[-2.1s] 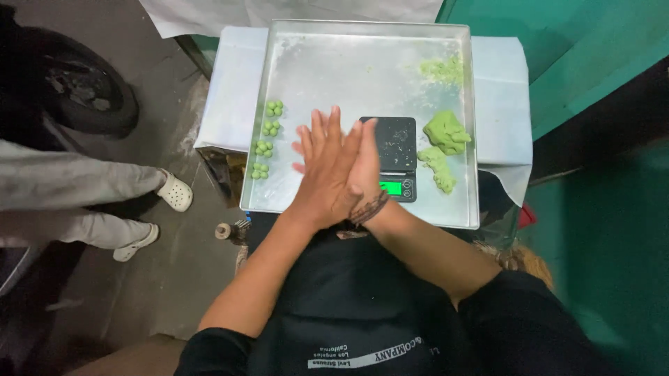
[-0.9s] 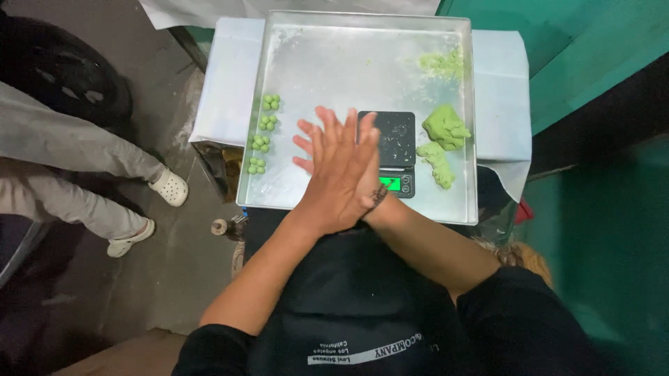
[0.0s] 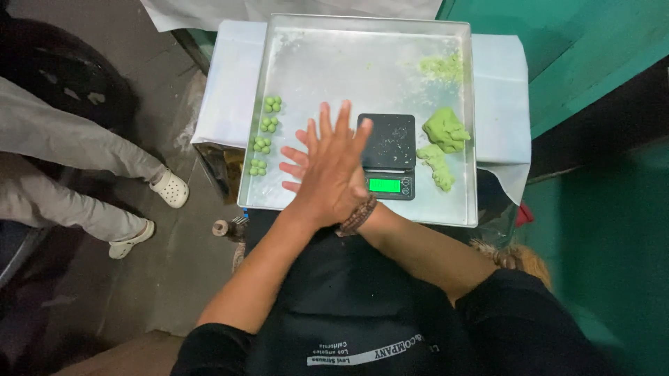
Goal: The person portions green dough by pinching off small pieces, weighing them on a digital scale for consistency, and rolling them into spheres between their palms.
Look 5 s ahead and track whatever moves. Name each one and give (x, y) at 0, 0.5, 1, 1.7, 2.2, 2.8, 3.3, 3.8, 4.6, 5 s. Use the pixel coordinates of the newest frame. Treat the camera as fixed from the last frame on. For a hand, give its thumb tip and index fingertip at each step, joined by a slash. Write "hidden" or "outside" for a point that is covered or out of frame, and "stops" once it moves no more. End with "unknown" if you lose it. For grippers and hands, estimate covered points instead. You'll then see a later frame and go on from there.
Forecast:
left hand: (373, 197)/(371, 123) (363, 191)/(361, 124) (378, 208)/(381, 130) (379, 205)/(377, 131) (373, 192)/(367, 126) (388, 208)/(382, 132) (370, 192)/(366, 122) (364, 193)/(360, 126) (372, 198)/(369, 124) (371, 194)/(368, 118)
right hand: (363, 120)/(305, 112) (380, 110)/(320, 102) (376, 111)/(316, 104) (381, 101)/(326, 97) (365, 111)/(310, 105) (381, 102)/(325, 97) (366, 112)/(311, 107) (378, 106)/(323, 100) (370, 115)/(311, 110) (360, 115)/(306, 111)

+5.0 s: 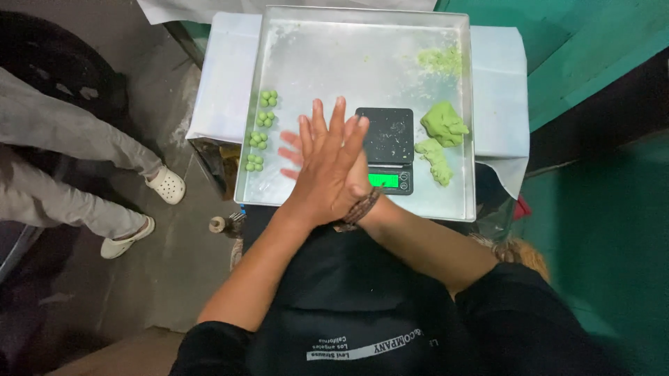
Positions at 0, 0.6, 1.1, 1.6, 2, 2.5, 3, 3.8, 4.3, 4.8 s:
left hand: (370, 196)/(367, 118) (293, 134)/(256, 88) (312, 145)/(312, 138) (332, 153)/(329, 147) (356, 179)/(351, 140) (352, 191)/(342, 119) (364, 213)/(358, 130) (364, 214)/(364, 132) (347, 202)/(347, 121) (344, 190)/(338, 116)
right hand: (358, 115)/(304, 112) (301, 149)/(272, 150) (324, 135)/(308, 123) (336, 123)/(315, 117) (371, 109)/(327, 99) unknown

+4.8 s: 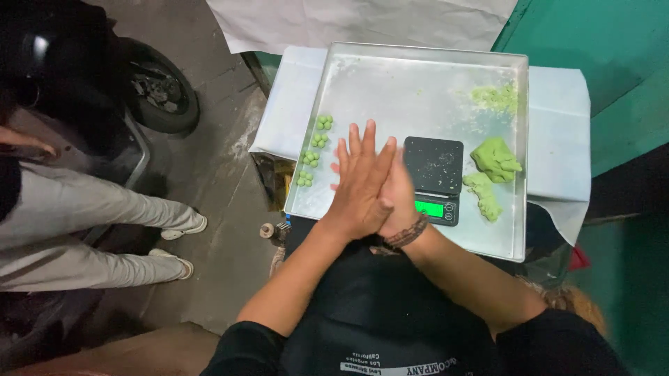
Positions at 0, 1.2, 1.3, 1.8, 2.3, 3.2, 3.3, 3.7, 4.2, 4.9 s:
left hand: (393, 208)/(394, 140) (398, 211)/(396, 148) (415, 228)/(415, 158) (404, 217)/(408, 149) (398, 210)/(397, 146) (414, 226)/(416, 154) (407, 219)/(409, 151) (401, 219)/(405, 149) (398, 216)/(397, 151) (394, 204)/(392, 142)

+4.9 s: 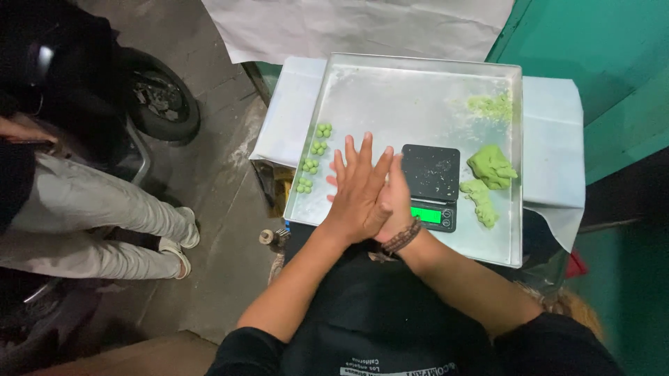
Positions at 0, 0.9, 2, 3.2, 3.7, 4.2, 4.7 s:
left hand: (394, 209)/(391, 149) (401, 217)/(399, 154) (370, 186)/(366, 178) (301, 188)/(300, 187) (304, 192)/(300, 196) (350, 204)/(349, 197) (352, 205)/(347, 198)
right hand: (402, 153)/(352, 145) (393, 154)/(342, 150) (381, 158)/(357, 156) (398, 131)/(379, 132) (477, 89)/(472, 94) (482, 178)/(487, 189) (481, 184)/(485, 188)

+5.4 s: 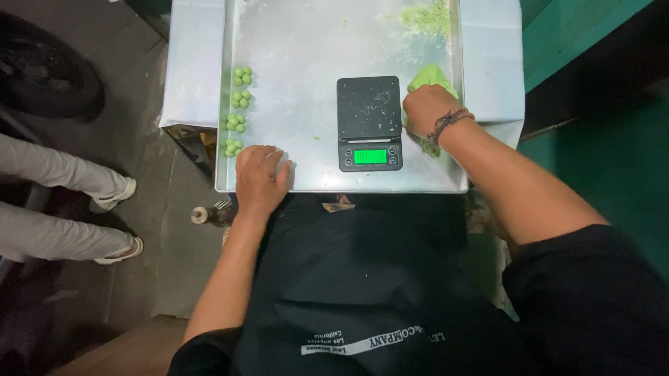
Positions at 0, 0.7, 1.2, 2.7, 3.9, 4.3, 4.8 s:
right hand: (416, 114)/(423, 123) (409, 117)/(418, 122) (409, 120)/(419, 124) (382, 112)/(380, 111) (410, 126)/(422, 124) (412, 122)/(422, 123) (416, 114)/(424, 121)

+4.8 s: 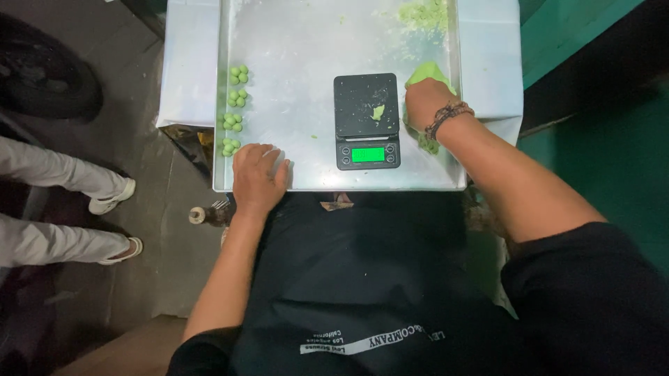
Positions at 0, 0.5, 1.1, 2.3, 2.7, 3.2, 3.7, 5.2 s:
left hand: (286, 162)/(278, 153) (286, 161)/(278, 153) (286, 161)/(279, 152) (283, 159)/(278, 151) (280, 157)/(277, 149) (274, 154)/(292, 148) outside/(408, 373) (346, 274)/(382, 283)
right hand: (414, 111)/(422, 117) (406, 119)/(416, 123) (380, 107)/(379, 111) (378, 113)/(378, 109) (377, 115)/(376, 110) (393, 98)/(394, 104) (421, 116)/(430, 118) (437, 115)/(440, 121)

